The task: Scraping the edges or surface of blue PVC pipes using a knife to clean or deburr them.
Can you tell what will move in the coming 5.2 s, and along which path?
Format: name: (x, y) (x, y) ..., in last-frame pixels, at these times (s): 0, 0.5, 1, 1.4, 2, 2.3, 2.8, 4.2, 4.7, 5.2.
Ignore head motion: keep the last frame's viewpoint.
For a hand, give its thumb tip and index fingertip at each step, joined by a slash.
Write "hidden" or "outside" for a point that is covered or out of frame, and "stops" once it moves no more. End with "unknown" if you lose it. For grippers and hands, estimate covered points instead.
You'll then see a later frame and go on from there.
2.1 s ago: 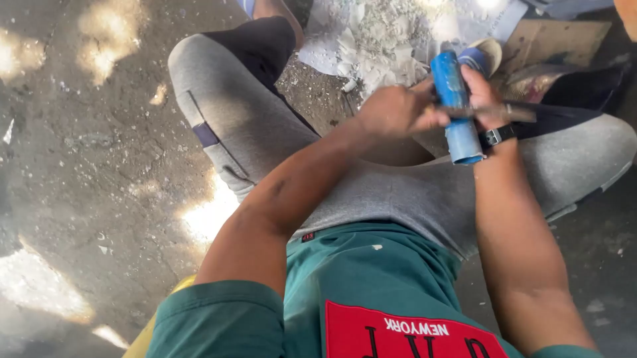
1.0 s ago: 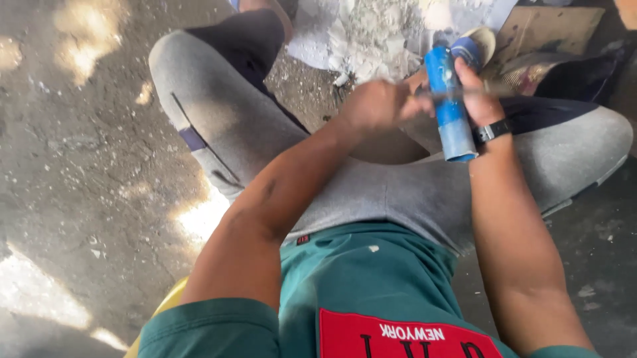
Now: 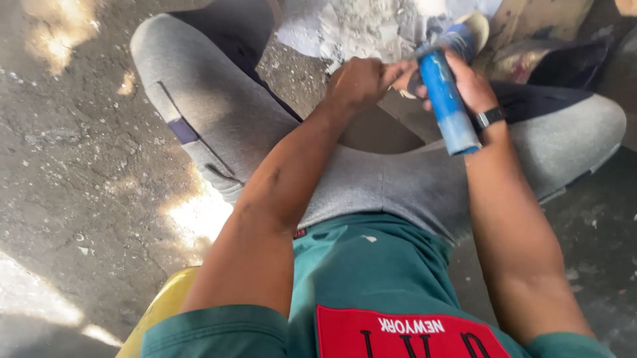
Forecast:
knife: (418, 57) (447, 94) (453, 107) (449, 96) (434, 77) (426, 60) (448, 89) (448, 113) (422, 58) (438, 59)
blue PVC pipe piece: (448, 101) (449, 98) (449, 94) (450, 98) (446, 102) (446, 98) (456, 92) (427, 116) (433, 120) (431, 112)
left hand: (407, 67)/(374, 90) (430, 108)/(427, 76) (432, 118)/(427, 91) (430, 105)/(422, 86) (421, 89)/(394, 89) (413, 73)/(385, 77) (439, 105)/(420, 79) (443, 115)/(418, 105) (409, 61)/(381, 82) (419, 69)/(387, 77)
right hand: (446, 49)/(419, 70) (460, 47)/(428, 70) (455, 43)/(422, 66) (455, 44)/(423, 76) (457, 54)/(420, 69) (462, 40)/(424, 61) (495, 34)/(433, 46) (454, 57)/(439, 77) (448, 56)/(418, 85) (448, 57)/(425, 77)

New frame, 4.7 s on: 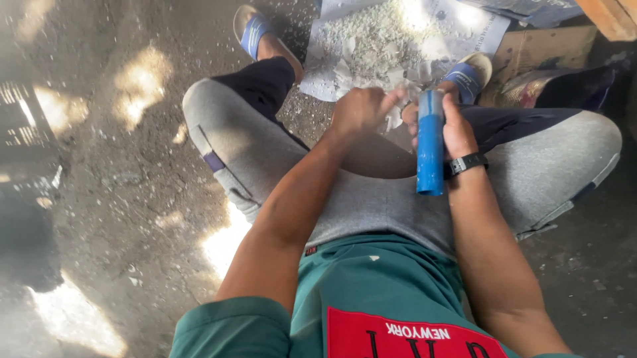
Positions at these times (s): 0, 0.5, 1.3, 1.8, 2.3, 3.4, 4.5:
knife: (413, 89) (425, 89) (417, 86) (434, 121) (418, 90) (434, 145) (423, 88)
blue PVC pipe piece: (430, 142) (429, 136) (432, 135) (429, 132) (429, 133) (434, 129) (435, 132)
left hand: (400, 93)/(381, 113) (408, 98)/(384, 108) (407, 96)/(382, 112) (420, 130)/(393, 129) (413, 103)/(384, 113) (424, 154)/(403, 143) (414, 101)/(380, 109)
right hand: (433, 86)/(414, 113) (436, 87)/(421, 106) (453, 85)/(421, 109) (456, 85)/(425, 94) (447, 86)/(416, 102) (456, 84)/(423, 102) (451, 86)/(424, 81)

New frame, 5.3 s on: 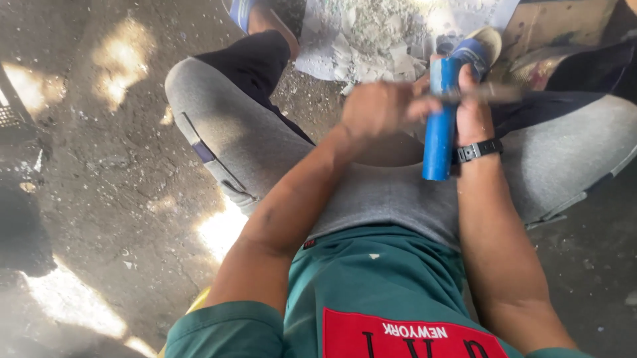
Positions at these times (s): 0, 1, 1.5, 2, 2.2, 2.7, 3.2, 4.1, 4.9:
knife: (448, 96) (425, 66) (446, 106) (420, 66) (445, 93) (442, 103) (434, 69) (435, 74) (422, 12)
blue PVC pipe piece: (440, 119) (443, 124) (439, 118) (436, 123) (441, 123) (441, 120) (442, 124) (451, 122) outside
left hand: (437, 109)/(398, 114) (417, 77)/(384, 87) (433, 121)/(398, 116) (413, 79)/(378, 84) (435, 112)/(429, 71) (433, 114)/(388, 111) (424, 84)/(386, 88) (420, 89)/(385, 95) (405, 35)/(373, 64)
right hand: (472, 69)/(431, 59) (465, 67)/(430, 85) (473, 65)/(431, 57) (462, 67)/(421, 79) (470, 70)/(430, 68) (472, 66)/(430, 65) (468, 68)/(422, 80) (472, 63)/(429, 68) unknown

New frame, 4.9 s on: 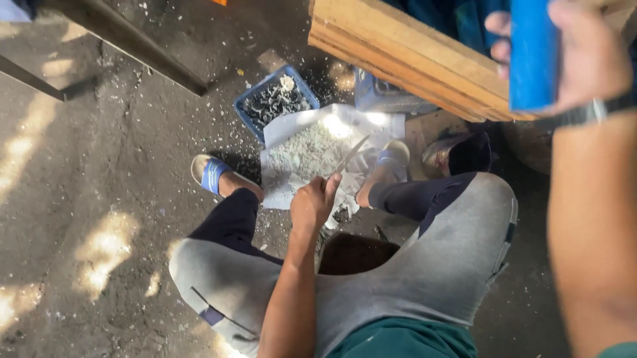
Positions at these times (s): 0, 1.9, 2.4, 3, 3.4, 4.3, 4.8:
knife: (344, 162) (315, 216) (384, 213) (359, 196) (354, 196) (357, 196) (390, 218)
blue PVC pipe piece: hidden (473, 142) (394, 227) (389, 225) stops
left hand: (339, 180)/(325, 199) (315, 233)/(313, 245) (373, 225)/(359, 227) (360, 205)/(347, 214) (356, 205)/(337, 214) (350, 209)/(343, 211) (380, 227)/(356, 224)
right hand: (548, 7)/outside (509, 113)/(477, 97) (387, 202)/(372, 202) (379, 194)/(368, 208) (385, 194)/(369, 194) (388, 195)/(368, 209) (388, 194)/(375, 206)

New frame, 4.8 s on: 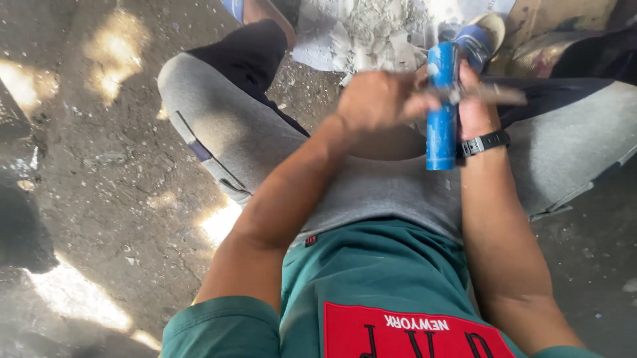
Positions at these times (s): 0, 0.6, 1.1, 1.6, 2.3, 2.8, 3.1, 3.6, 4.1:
knife: (450, 94) (426, 57) (453, 105) (418, 55) (439, 67) (423, 47) (422, 49) (447, 88) (442, 82)
left hand: (434, 99)/(401, 93) (421, 75)/(388, 76) (434, 107)/(407, 103) (416, 71)/(380, 78) (423, 82)/(391, 80) (420, 70)/(389, 76) (419, 72)/(388, 76) (425, 91)/(397, 90) (425, 87)/(394, 84)
right hand: (463, 60)/(434, 77) (468, 56)/(425, 79) (459, 61)/(428, 77) (458, 56)/(427, 75) (459, 54)/(423, 77) (456, 55)/(420, 74) (456, 55)/(426, 73) (464, 54)/(430, 54) (459, 53)/(433, 69)

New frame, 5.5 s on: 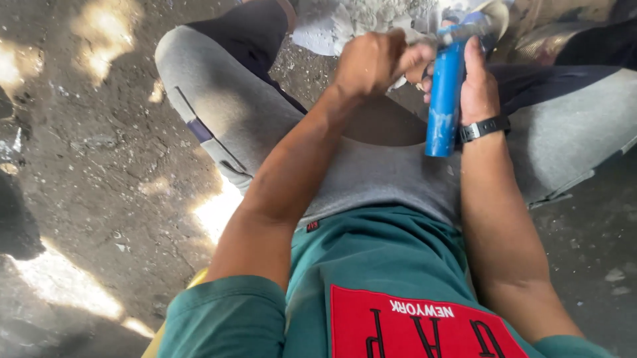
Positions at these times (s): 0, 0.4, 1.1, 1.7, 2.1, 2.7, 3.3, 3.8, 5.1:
knife: (438, 40) (449, 61) (451, 55) (459, 90) (432, 30) (438, 31) (445, 45) (457, 70) (460, 71)
left hand: (431, 58)/(398, 59) (436, 71)/(398, 68) (433, 65)/(399, 65) (429, 85)/(417, 70) (431, 53)/(395, 53) (419, 55)/(398, 55) (437, 73)/(400, 64) (432, 76)/(405, 68) (440, 78)/(407, 63)
right hand: (478, 36)/(439, 54) (476, 36)/(438, 50) (477, 36)/(433, 58) (474, 37)/(438, 37) (472, 38)/(433, 57) (471, 39)/(428, 64) (471, 38)/(436, 49) (472, 39)/(430, 42) (485, 34)/(438, 28)

